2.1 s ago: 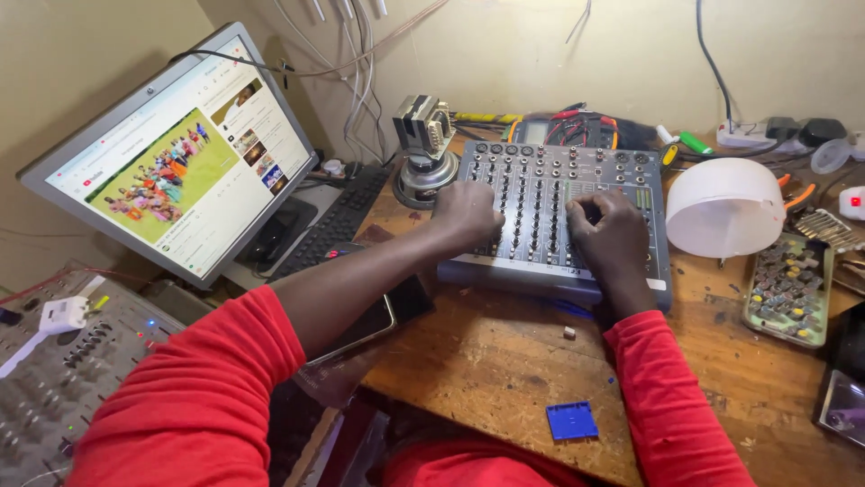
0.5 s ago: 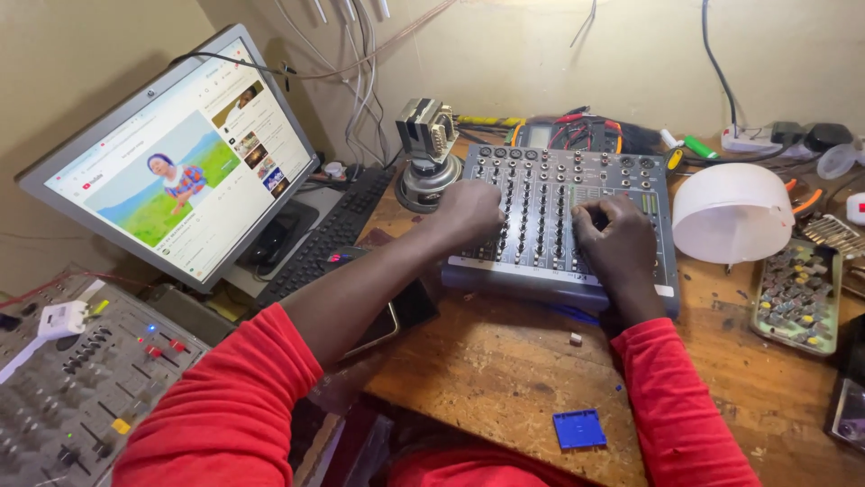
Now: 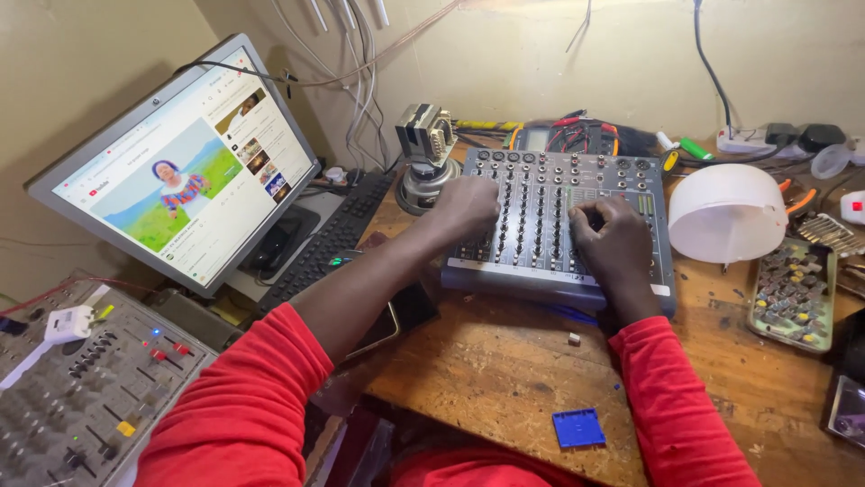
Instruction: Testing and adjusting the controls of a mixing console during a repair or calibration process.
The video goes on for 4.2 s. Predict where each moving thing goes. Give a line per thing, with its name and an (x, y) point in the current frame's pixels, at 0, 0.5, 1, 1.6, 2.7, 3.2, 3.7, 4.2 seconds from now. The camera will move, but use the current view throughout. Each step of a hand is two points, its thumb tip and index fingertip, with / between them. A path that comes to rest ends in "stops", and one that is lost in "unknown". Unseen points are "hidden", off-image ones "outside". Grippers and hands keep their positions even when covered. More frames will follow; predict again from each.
left hand: (492, 208)/(484, 213) (496, 196)/(487, 201) (492, 204)/(487, 210) (495, 191)/(493, 197) (498, 172)/(494, 178) (500, 173)/(493, 177) (501, 156)/(489, 164) (487, 167)/(475, 176)

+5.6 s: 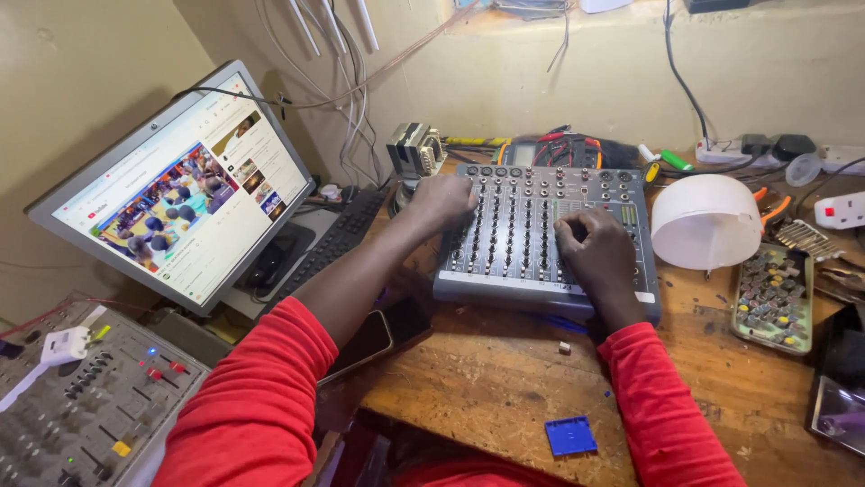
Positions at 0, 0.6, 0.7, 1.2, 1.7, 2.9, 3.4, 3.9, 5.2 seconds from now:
left hand: (468, 197)/(462, 201) (470, 210)/(465, 215) (469, 209)/(465, 216) (469, 215)/(462, 220) (466, 223)/(459, 227) (462, 232)/(456, 241) (464, 237)/(454, 241) stops

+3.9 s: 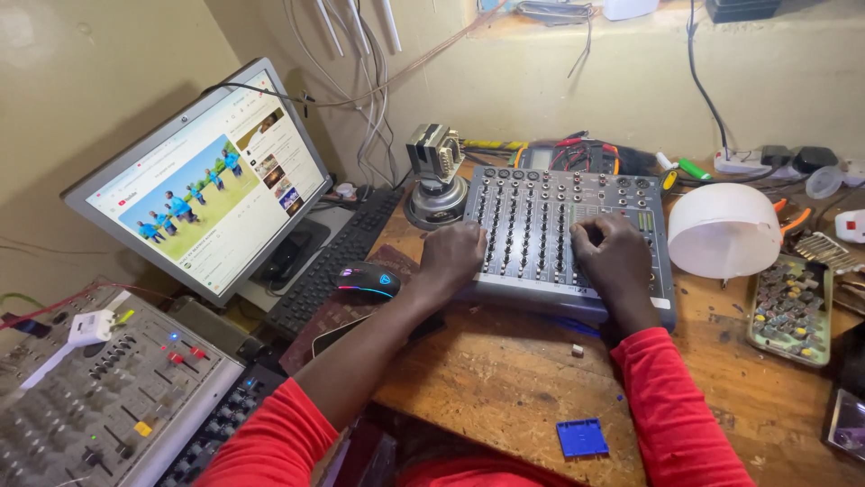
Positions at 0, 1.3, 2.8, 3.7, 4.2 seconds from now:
left hand: (486, 235)/(473, 246) (482, 239)/(473, 239) (477, 241)/(469, 251) (483, 223)/(474, 226) (489, 213)/(480, 220)

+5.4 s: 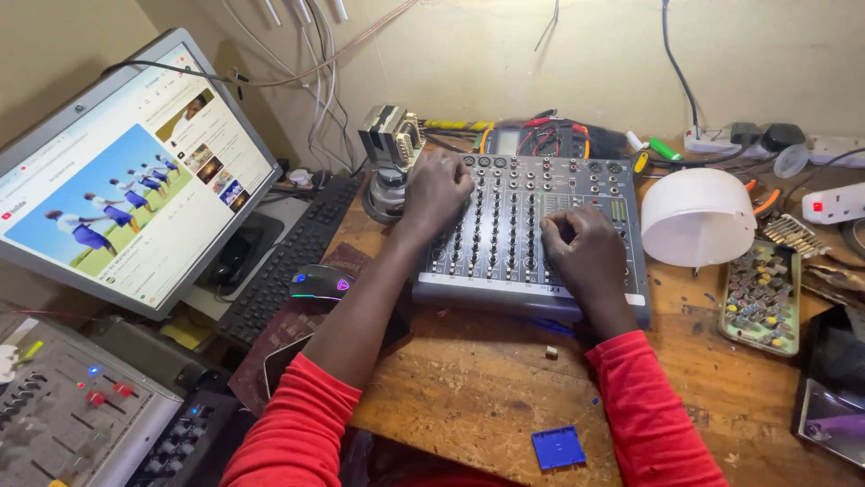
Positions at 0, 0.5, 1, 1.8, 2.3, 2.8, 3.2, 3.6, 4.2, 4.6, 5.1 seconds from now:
left hand: (466, 181)/(462, 184) (490, 178)/(482, 184) (502, 179)/(497, 182) (506, 181)/(497, 180) (503, 178)/(497, 180) (502, 177)/(496, 180) (504, 186)/(497, 183) (578, 245)/(580, 235) (584, 249)/(582, 234) (582, 247)/(579, 243) (585, 249)/(578, 244)
right hand: (545, 223)/(550, 223) (548, 221)/(549, 223) (634, 192)/(629, 192) (593, 210)/(595, 209) (593, 216)/(598, 208) (596, 224)/(599, 221) (596, 242)/(605, 246) (601, 245)/(602, 244) (629, 259)/(608, 236) (630, 262)/(608, 240) (827, 308)/(794, 318)

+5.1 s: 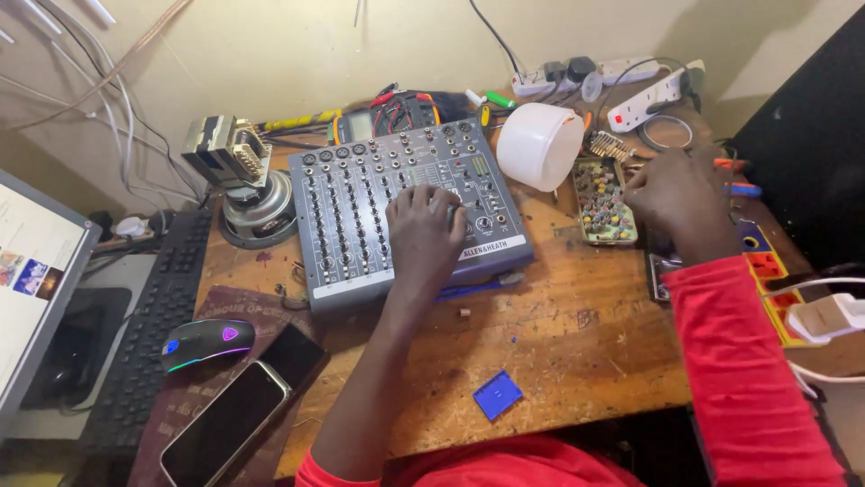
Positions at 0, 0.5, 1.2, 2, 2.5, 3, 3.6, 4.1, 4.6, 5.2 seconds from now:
small mixer knob cap: hidden hidden (464, 194) (313, 258) (313, 256) (310, 260) (315, 261) (311, 272) (305, 262) (300, 268)
left hand: (462, 210)/(454, 207) (461, 209)/(453, 206) (310, 235)/(319, 212) (302, 265)/(308, 253) (308, 259)/(307, 251) (317, 264)/(309, 253) (315, 270)/(311, 256) (297, 266)/(294, 245) (303, 268)/(291, 258) (301, 273)/(292, 255)
right hand: (648, 198)/(630, 213) (617, 219)/(641, 197) (471, 195)/(464, 186) (330, 263)/(314, 251) (327, 256)/(312, 251) (321, 255)/(308, 257) (327, 254)/(312, 253) (330, 257)/(312, 250) (316, 262)/(300, 258) (316, 266)/(301, 265)

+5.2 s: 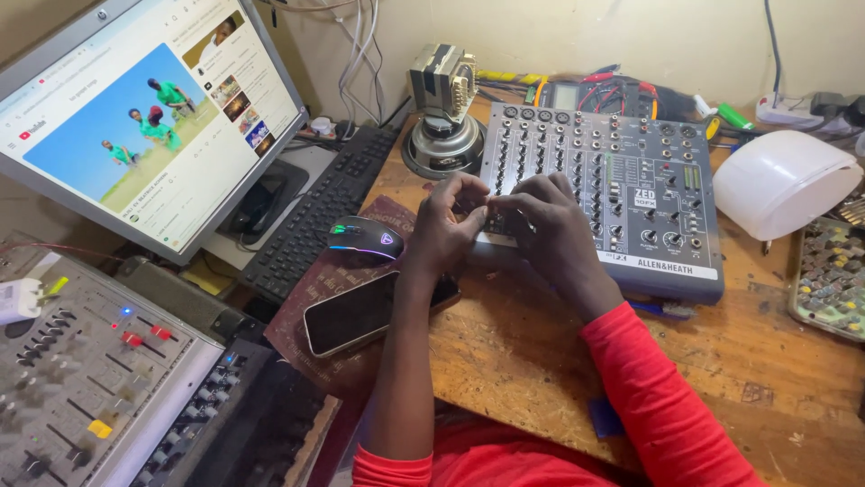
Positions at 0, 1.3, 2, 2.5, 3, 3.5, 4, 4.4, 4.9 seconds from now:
left hand: (488, 212)/(489, 192) (479, 217)/(486, 193) (478, 217)/(490, 194) (495, 215)/(498, 210) (504, 214)/(510, 205) (489, 175)/(503, 168) (488, 184)/(499, 180) (489, 188)/(498, 182) (503, 216)/(504, 203)
right hand: (505, 211)/(495, 204) (504, 219)/(489, 206) (497, 219)/(499, 217) (765, 181)/(755, 158) outside/(853, 289) (852, 281)/(837, 300) outside/(859, 294) (833, 281)/(834, 303) (717, 191)/(727, 187)

